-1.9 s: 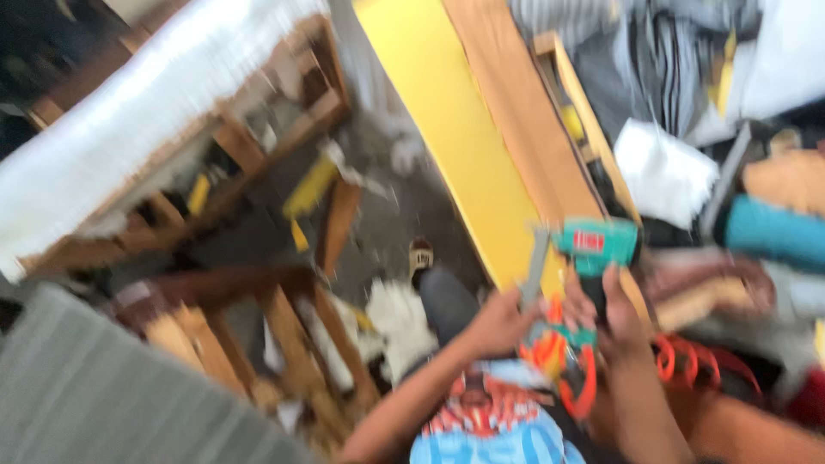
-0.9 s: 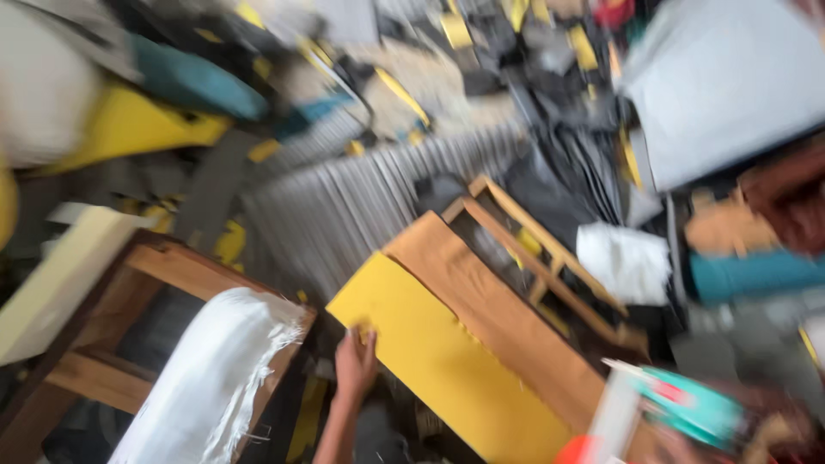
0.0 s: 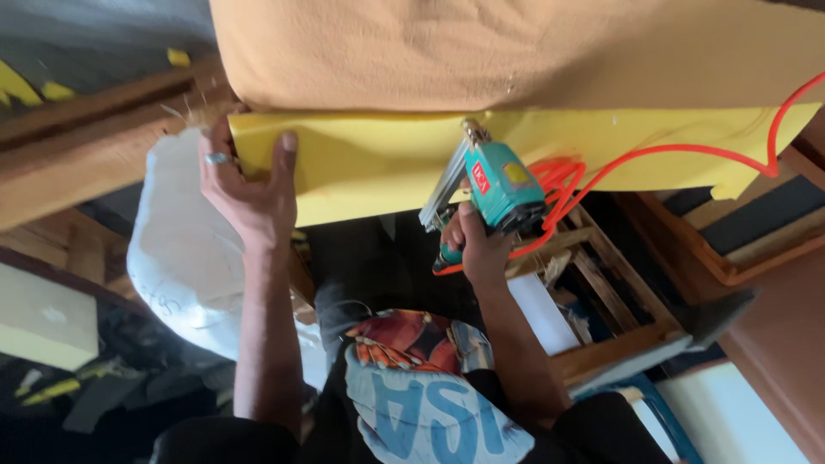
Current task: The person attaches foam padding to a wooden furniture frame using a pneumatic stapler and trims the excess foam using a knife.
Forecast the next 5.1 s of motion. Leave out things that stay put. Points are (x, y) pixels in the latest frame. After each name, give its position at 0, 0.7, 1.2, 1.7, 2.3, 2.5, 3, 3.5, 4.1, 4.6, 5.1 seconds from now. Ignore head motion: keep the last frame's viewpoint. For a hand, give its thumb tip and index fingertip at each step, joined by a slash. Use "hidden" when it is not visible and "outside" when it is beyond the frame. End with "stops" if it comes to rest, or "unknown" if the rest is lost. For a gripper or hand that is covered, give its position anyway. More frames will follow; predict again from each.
teal pneumatic stapler: (490, 193) (440, 111) (374, 111) (322, 101) (250, 81) (252, 92) (266, 85) (263, 80) (565, 150) (755, 188) (755, 108)
orange coiled air hose: (561, 191) (522, 152) (496, 152) (471, 145) (433, 146) (429, 149) (434, 149) (435, 156) (635, 157) (803, 254) outside
long yellow foam sheet: (503, 161) (477, 140) (472, 141) (474, 138) (479, 148) (483, 151) (494, 158) (510, 170) (475, 125) stops
left hand: (287, 131)/(246, 114) (291, 123)/(243, 96) (296, 116)/(248, 91) (294, 116)/(242, 89) (296, 112)/(245, 86) (304, 112)/(252, 85) (297, 88)/(267, 64) (299, 79)/(289, 67) (380, 108)/(374, 53) (442, 107)/(471, 48) outside
right hand: (464, 202)/(465, 187) (441, 199)/(442, 187) (424, 202)/(424, 188) (405, 203)/(404, 187) (370, 207)/(373, 191) (361, 211)/(364, 192) (357, 210)/(360, 196) (352, 212)/(356, 195) (559, 196)/(573, 177) (568, 169)/(616, 151) (517, 278)/(546, 261)

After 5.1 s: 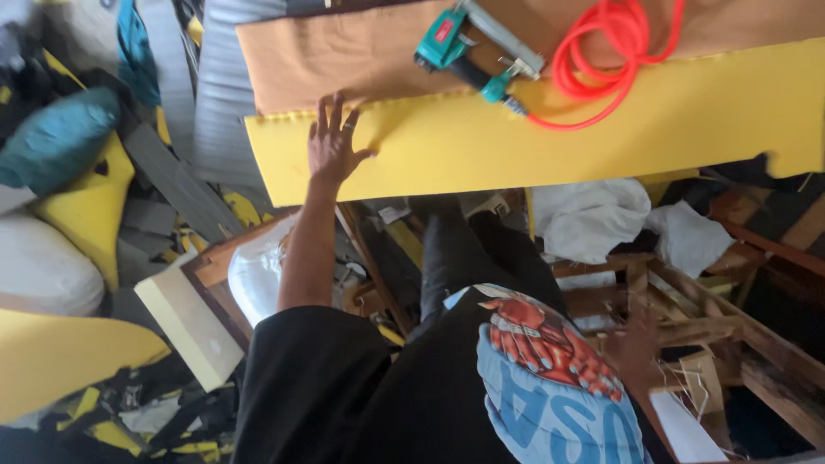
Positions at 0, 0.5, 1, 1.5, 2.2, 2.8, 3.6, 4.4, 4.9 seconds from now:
long flat knife blade: hidden hidden hidden outside outside (444, 174) (284, 364) (300, 220) (300, 191)
left hand: (373, 158)/(356, 109) (371, 181)/(351, 150) (417, 224)/(380, 202) (544, 169)/(505, 144) (557, 177)/(544, 167) (401, 187)/(407, 153) (308, 347)/(327, 333) (303, 221)/(279, 217) (308, 190)/(310, 190)
right hand: (609, 322)/(634, 292) (616, 317)/(619, 312) (692, 247)/(693, 238) outside outside (651, 177)/(622, 174) (368, 348)/(384, 345) (347, 254)/(361, 260) (332, 220)/(345, 225)

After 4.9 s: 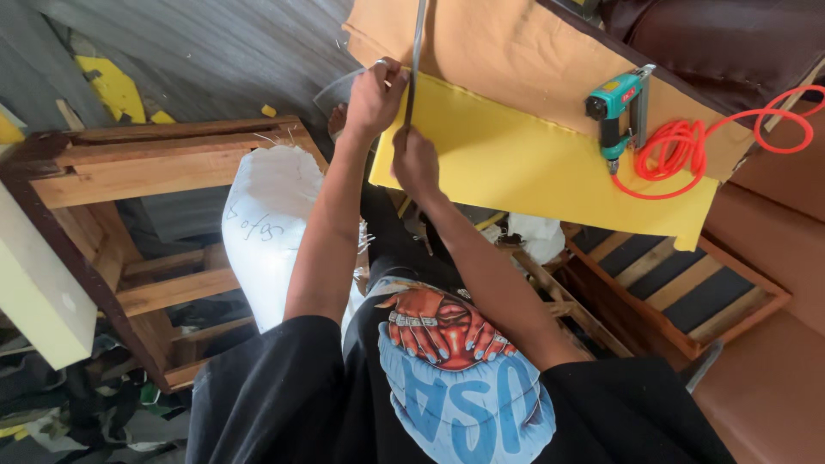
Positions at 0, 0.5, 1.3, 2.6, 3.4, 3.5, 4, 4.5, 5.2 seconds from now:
long flat knife blade: (415, 64) (401, 109) (368, 107) (490, 89) (335, 34) (346, 35) (335, 34) (392, 57) (422, 76)
long yellow foam sheet: (535, 165) (535, 165) (535, 165) (535, 165) (467, 164) (466, 161) (461, 160) (445, 146) (425, 135)
left hand: (405, 67)/(400, 66) (392, 47)/(386, 49) (364, 99)/(358, 106) (374, 86)/(337, 67) (332, 40)/(325, 41) (330, 39)/(322, 40) (325, 35)/(323, 52) (308, 56)/(271, 53) (325, 100)/(320, 105)
right hand: (398, 124)/(399, 139) (393, 190)/(393, 205) (365, 172)/(372, 184) (539, 155)/(529, 152) (391, 74)/(404, 76) (405, 80)/(420, 81) (396, 75)/(411, 73) (467, 126)/(474, 124) (484, 132)/(490, 132)

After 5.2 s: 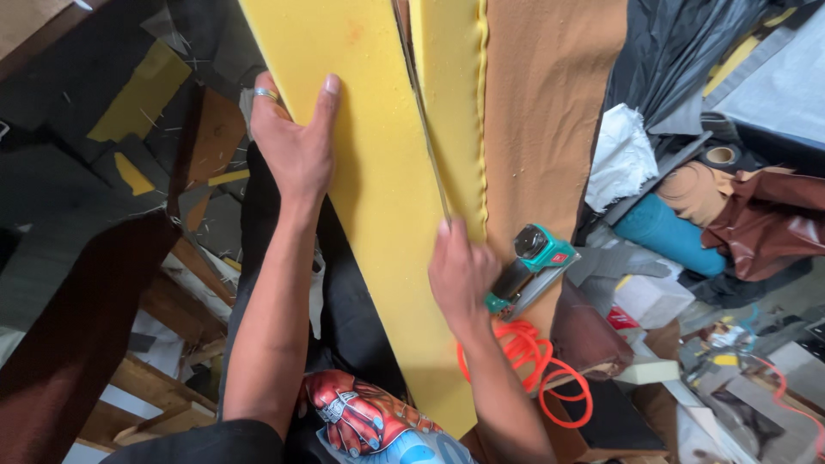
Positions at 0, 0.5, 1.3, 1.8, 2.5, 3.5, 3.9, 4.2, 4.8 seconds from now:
teal pneumatic stapler: (531, 268) (531, 268) (531, 268) (531, 268) (614, 230) (569, 111) (569, 111) hidden hidden
orange coiled air hose: (531, 361) (531, 361) (531, 361) (531, 361) (624, 340) (666, 183) stops
long flat knife blade: (428, 135) (441, 206) (457, 236) (538, 318) (674, 189) (436, 133) (469, 228) (452, 171) (426, 165)
long yellow foam sheet: (374, 180) (382, 203) (395, 223) (407, 232) (413, 209) (389, 200) (406, 206) (387, 201) (372, 189)
left hand: (331, 78)/(313, 74) (334, 98)/(314, 86) (375, 172)/(358, 167) (391, 170)/(346, 147) (493, 179)/(480, 170) (353, 157)/(350, 157) (360, 141)/(358, 147) (343, 119)/(339, 125) (379, 220)/(372, 209)
right hand: (445, 226)/(447, 229) (459, 291)/(457, 293) (474, 310)/(474, 312) (518, 390)/(516, 383) (573, 259)/(609, 264) (448, 198)/(454, 204) (483, 300)/(483, 305) (468, 241)/(472, 247) (449, 242)/(452, 248)

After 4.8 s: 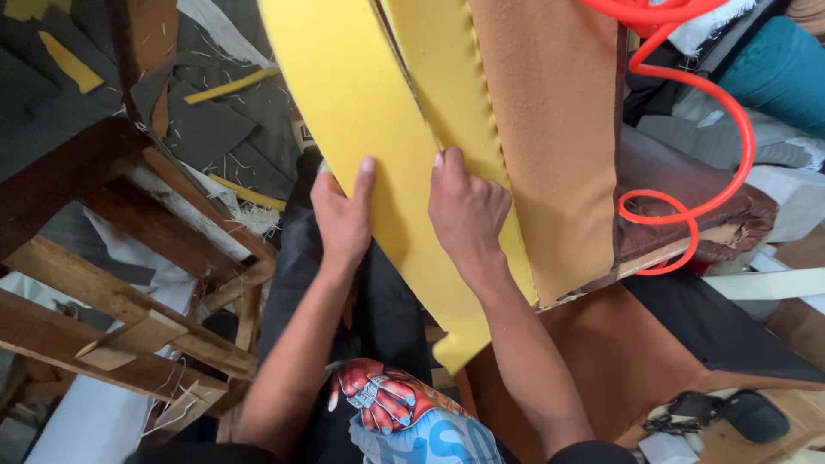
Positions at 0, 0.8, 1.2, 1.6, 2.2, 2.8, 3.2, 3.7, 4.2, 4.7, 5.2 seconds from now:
long flat knife blade: (412, 88) (455, 206) (443, 172) (459, 237) (452, 246) (468, 283) (457, 266) (558, 207) (584, 219) stops
long yellow foam sheet: (374, 129) (372, 151) (376, 150) (373, 160) (350, 152) (350, 149) (341, 147) (279, 159) (329, 157) (353, 156) (310, 126)
left hand: (362, 154)/(357, 144) (324, 115)/(321, 108) (405, 218)/(392, 209) (389, 215)/(384, 204) (371, 204)/(361, 193) (368, 197)/(357, 186) (357, 195)/(343, 181) (273, 179)/(228, 145) (370, 241)/(352, 210) (315, 110)/(338, 108) (265, 110)/(261, 79)
right hand: (445, 174)/(450, 181) (478, 273)/(482, 275) (464, 231)/(467, 235) (483, 296)/(487, 295) (479, 304)/(483, 304) (492, 337)/(496, 340) (487, 318)/(491, 324) (556, 273)/(574, 253) (448, 292)/(428, 267) (438, 304)/(430, 283) (458, 304)/(476, 258)

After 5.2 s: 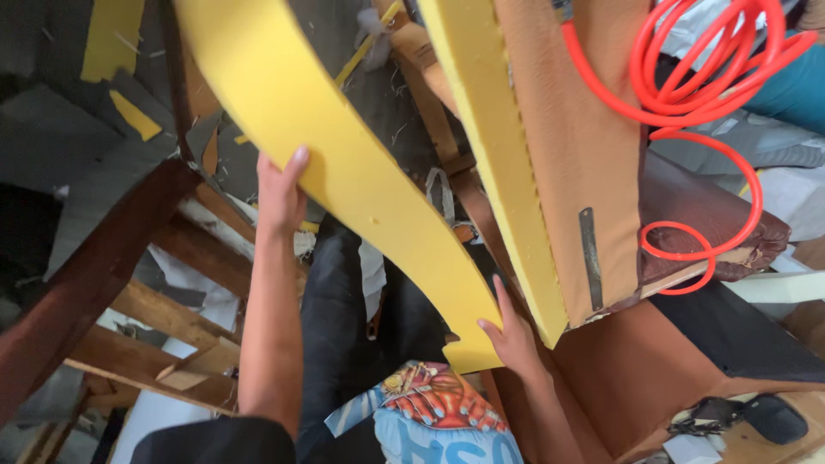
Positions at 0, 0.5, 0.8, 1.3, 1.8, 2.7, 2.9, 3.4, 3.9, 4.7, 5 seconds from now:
long yellow foam sheet: (342, 161) (459, 145) (407, 122) (394, 112) (439, 126) (477, 155) (480, 158) (424, 142) (414, 153) (401, 143) (423, 138)
left hand: (303, 152)/(300, 125) (436, 102)/(427, 94) (389, 98)/(365, 72) (380, 112)/(360, 84) (415, 86)/(401, 75) (491, 121)/(414, 74) (489, 116)/(428, 78) (538, 259)/(550, 230) (510, 295)/(545, 266) (498, 269)/(536, 256) (487, 241)/(516, 228)
right hand: (481, 321)/(498, 277) (556, 313)/(575, 286) (551, 301)/(564, 274) (551, 295)/(560, 265) (555, 296)/(566, 267) (567, 293)/(575, 272) (567, 292)/(574, 270) (564, 295)/(575, 271) (541, 311)/(556, 291) (537, 302)/(559, 293) (526, 265)/(534, 260)

